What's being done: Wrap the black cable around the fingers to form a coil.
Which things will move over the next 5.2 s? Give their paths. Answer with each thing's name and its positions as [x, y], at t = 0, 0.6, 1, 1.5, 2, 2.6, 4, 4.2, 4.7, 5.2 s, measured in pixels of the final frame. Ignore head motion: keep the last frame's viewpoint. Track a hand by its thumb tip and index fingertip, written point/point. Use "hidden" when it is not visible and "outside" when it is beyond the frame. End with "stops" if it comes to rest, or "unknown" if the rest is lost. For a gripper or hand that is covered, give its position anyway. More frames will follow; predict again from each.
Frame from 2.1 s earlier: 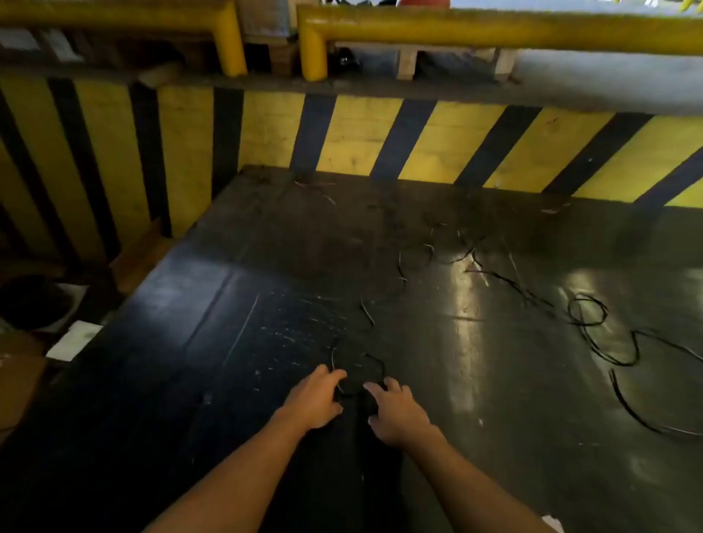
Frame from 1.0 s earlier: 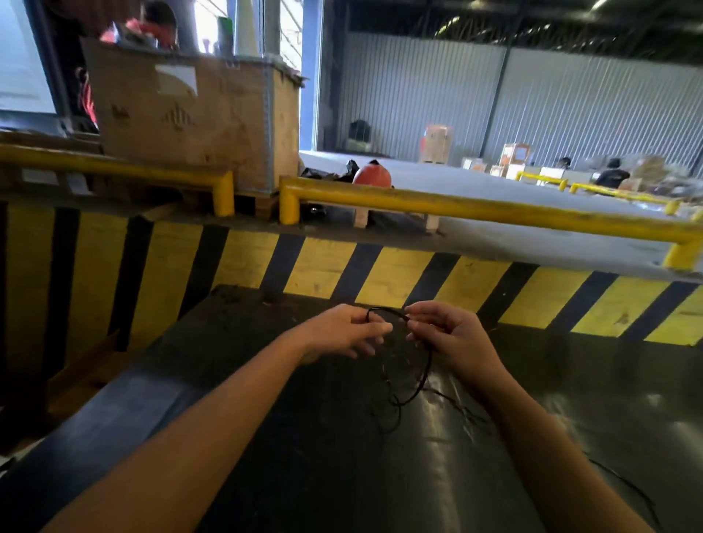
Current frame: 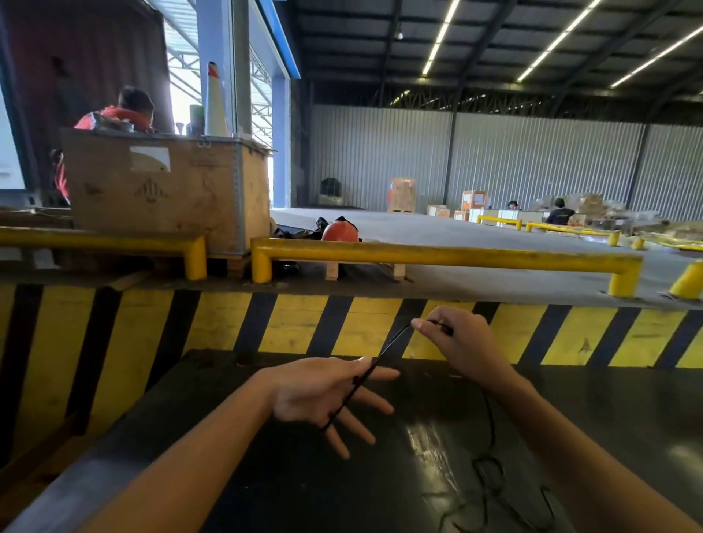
black cable: [384, 349] [344, 361] [365, 327] [351, 354] [363, 313] [378, 362] [333, 319] [349, 346] [365, 302] [367, 372]
left hand: [373, 358]/[399, 371] [327, 301]/[336, 288] [367, 281]/[403, 277] [331, 311]/[348, 302] [361, 271]/[394, 267] [374, 356]/[375, 377] [281, 248]/[297, 270] [354, 328]/[354, 347] [351, 264]/[375, 256] [380, 333]/[398, 355]
right hand: [413, 322]/[423, 336] [379, 369]/[379, 380] [389, 325]/[382, 335] [390, 338]/[390, 343] [371, 349]/[363, 374] [404, 339]/[413, 343] [411, 326]/[407, 337] [417, 293]/[422, 308] [363, 371]/[364, 374] [397, 311]/[414, 310]

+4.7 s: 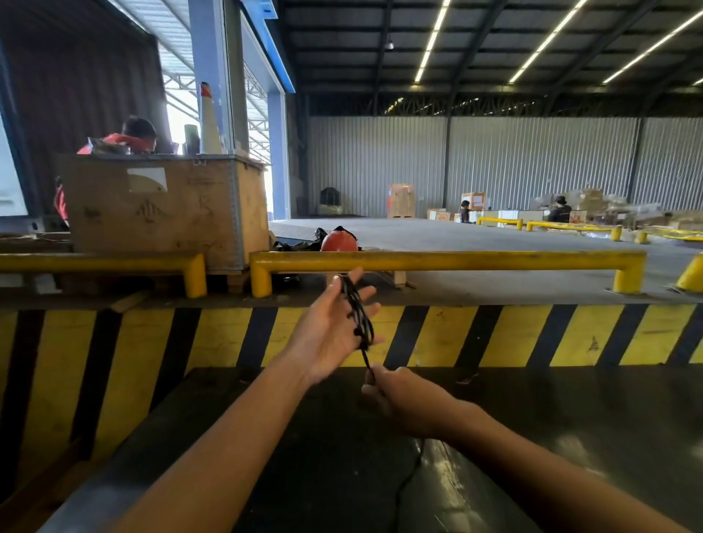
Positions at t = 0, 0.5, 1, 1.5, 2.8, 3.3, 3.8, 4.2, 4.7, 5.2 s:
black cable: [359, 316] [365, 389] [322, 291] [357, 387] [354, 339] [310, 332] [359, 382] [332, 322] [372, 396] [375, 373]
left hand: [342, 279]/[367, 269] [375, 348]/[396, 370] [303, 249]/[328, 240] [376, 339]/[400, 362] [353, 293]/[403, 310] [347, 310]/[333, 299] [375, 338]/[409, 351] [327, 278]/[347, 271] [381, 350]/[420, 361] [362, 325]/[396, 351]
right hand: [360, 387]/[362, 390] [392, 325]/[410, 322] [367, 389]/[371, 403] [402, 297]/[411, 308] [384, 345]/[384, 362] [375, 372]/[384, 390] [408, 305]/[413, 319] [350, 422]/[353, 435] [407, 337]/[400, 351] [386, 414]/[365, 411]

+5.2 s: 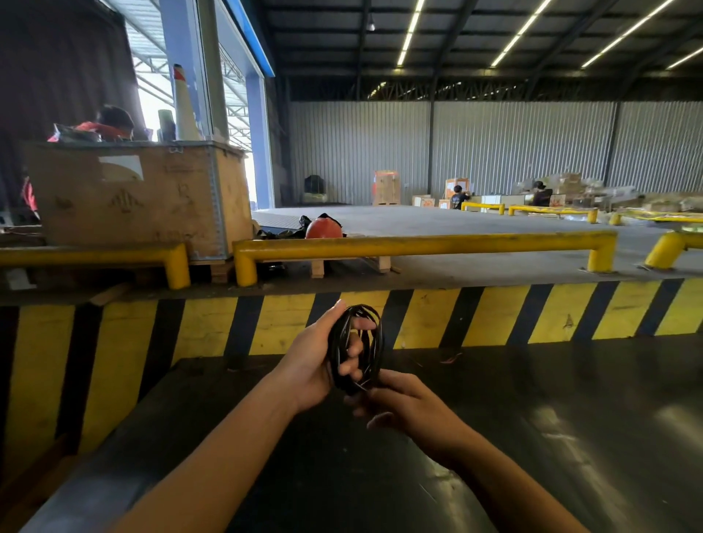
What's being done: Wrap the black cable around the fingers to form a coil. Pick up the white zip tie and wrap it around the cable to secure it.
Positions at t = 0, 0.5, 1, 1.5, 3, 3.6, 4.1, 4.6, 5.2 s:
black cable: [357, 349] [361, 370] [373, 440] outside [470, 473] [493, 461] [501, 451] [508, 428] [508, 411]
white tie with black strap: hidden hidden hidden outside [505, 403] [529, 375] [545, 368] [534, 376] [529, 363]
left hand: [343, 304]/[377, 328] [333, 329]/[354, 366] [375, 371]/[383, 391] outside [494, 416]/[499, 429] [515, 400]/[517, 415] [496, 373]/[511, 374] [501, 351]/[513, 370] [503, 338]/[507, 364]
right hand: [369, 388]/[348, 386] [373, 377]/[356, 386] [383, 413]/[374, 417] outside [497, 394]/[490, 387] [530, 361]/[517, 367] [542, 366]/[537, 363] [524, 367]/[514, 371] [524, 363]/[526, 337]

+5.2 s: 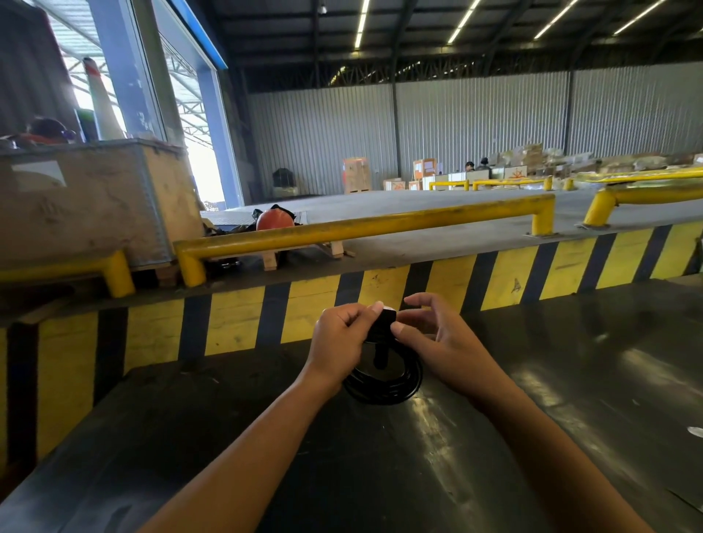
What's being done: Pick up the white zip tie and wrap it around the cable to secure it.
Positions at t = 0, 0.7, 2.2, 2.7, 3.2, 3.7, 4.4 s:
black cable: [382, 371] [386, 373] [406, 429] outside outside [356, 455] [376, 409]
white tie with black strap: [384, 322] [391, 330] [428, 403] outside outside [385, 463] [405, 428]
white tie with black strap: outside outside outside outside outside [390, 399] [397, 363]
left hand: [378, 302]/[385, 327] [385, 310]/[395, 336] [394, 433]/[397, 416] outside outside [355, 403]/[365, 414] [389, 362]/[397, 380]
right hand: [390, 323]/[400, 298] [394, 327]/[385, 323] [428, 389]/[420, 391] outside outside [393, 414]/[390, 397] [399, 357]/[398, 362]

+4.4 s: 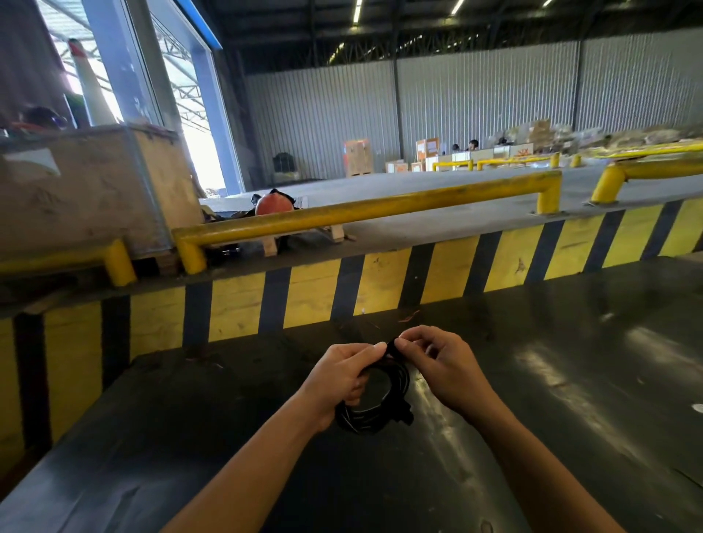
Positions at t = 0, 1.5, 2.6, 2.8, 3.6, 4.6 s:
black cable: [372, 393] [361, 392] [391, 381] [395, 384] [389, 378] [396, 390]
white tie with black strap: [401, 412] [389, 413] [394, 427] [399, 429] [394, 418] [394, 432]
white tie with black strap: [393, 346] [379, 358] [407, 331] [406, 335] [386, 337] [401, 354]
left hand: [385, 346]/[394, 364] [360, 322]/[363, 352] [378, 333]/[393, 338] [384, 332]/[404, 352] [374, 329]/[389, 344] [392, 357]/[398, 348]
right hand: [396, 341]/[394, 345] [369, 362]/[362, 354] [396, 340]/[394, 330] [394, 345]/[386, 351] [406, 319]/[385, 347] [401, 351]/[407, 344]

